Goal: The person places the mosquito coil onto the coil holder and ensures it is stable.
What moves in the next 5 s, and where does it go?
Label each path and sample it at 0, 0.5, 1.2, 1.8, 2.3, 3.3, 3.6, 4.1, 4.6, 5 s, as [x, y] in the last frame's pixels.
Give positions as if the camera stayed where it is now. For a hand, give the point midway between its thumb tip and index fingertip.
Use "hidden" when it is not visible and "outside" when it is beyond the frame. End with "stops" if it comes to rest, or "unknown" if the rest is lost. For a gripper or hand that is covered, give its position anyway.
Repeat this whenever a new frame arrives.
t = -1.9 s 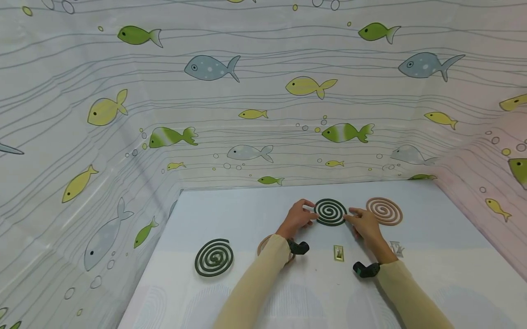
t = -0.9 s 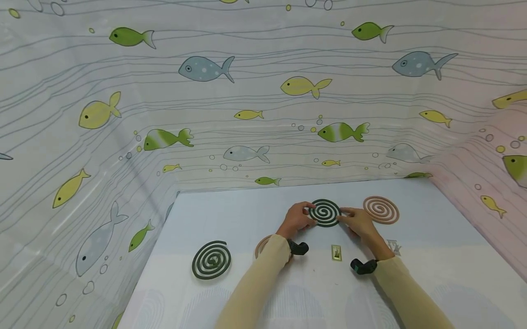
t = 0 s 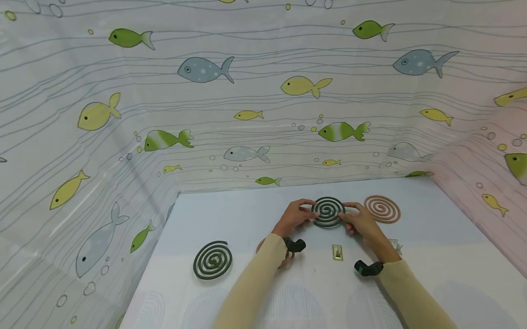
dark green mosquito coil: [328, 211] [327, 212] [328, 213] [331, 215] [333, 221] [339, 234] [340, 237] [342, 243] stops
left hand: [314, 210] [314, 210] [319, 214] [323, 218] [324, 223] [330, 236] [332, 239] [334, 245] [333, 248] [332, 249]
right hand: [338, 209] [337, 210] [338, 212] [339, 215] [340, 220] [346, 234] [348, 236] [349, 243] stops

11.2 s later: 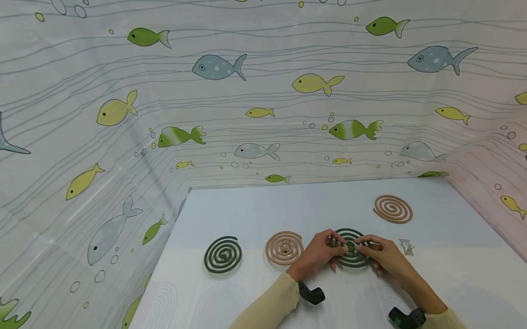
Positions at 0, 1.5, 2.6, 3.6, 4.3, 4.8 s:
left hand: [343, 249] [341, 249] [335, 240] [347, 225] [368, 220] [373, 217]
right hand: [352, 245] [355, 244] [364, 238] [375, 232] [391, 225] [401, 219]

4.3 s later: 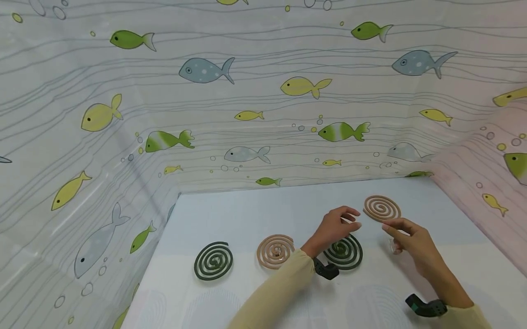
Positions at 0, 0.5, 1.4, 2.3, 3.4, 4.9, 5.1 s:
left hand: [358, 222] [362, 218] [366, 214] [368, 210] [370, 210] [375, 214] [374, 215]
right hand: [380, 226] [389, 220] [400, 213] [395, 209] [396, 206] [396, 210] [394, 210]

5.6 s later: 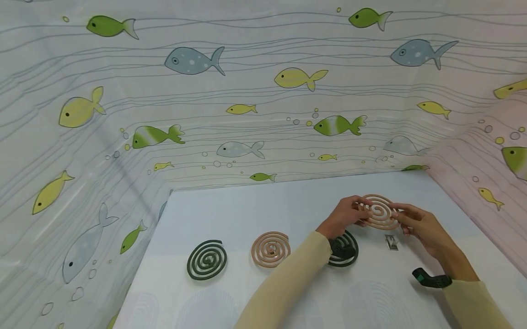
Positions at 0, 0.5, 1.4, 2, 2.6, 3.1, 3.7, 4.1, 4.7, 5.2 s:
light brown mosquito coil: [380, 212] [380, 214] [386, 223] [391, 229] [394, 233] [397, 237] [399, 241] stops
left hand: [369, 211] [371, 215] [379, 226] [383, 232] [385, 236] [387, 241] stops
right hand: [388, 210] [387, 213] [394, 222] [398, 228] [399, 231] [401, 235] [402, 240] stops

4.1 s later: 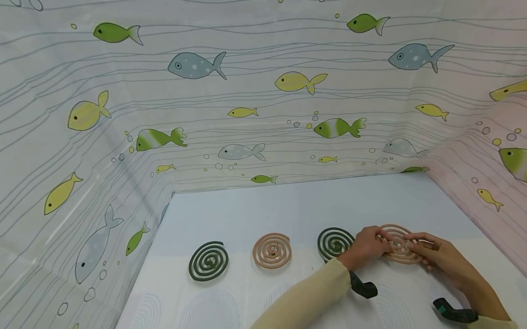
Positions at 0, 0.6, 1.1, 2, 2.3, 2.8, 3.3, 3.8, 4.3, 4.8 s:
left hand: [390, 246] [389, 244] [388, 243] [389, 245] [390, 245] [389, 245] [388, 245] [382, 239] [367, 225] [342, 214]
right hand: [403, 242] [402, 242] [401, 241] [401, 244] [401, 241] [400, 242] [400, 242] [401, 241] [406, 240] [416, 233]

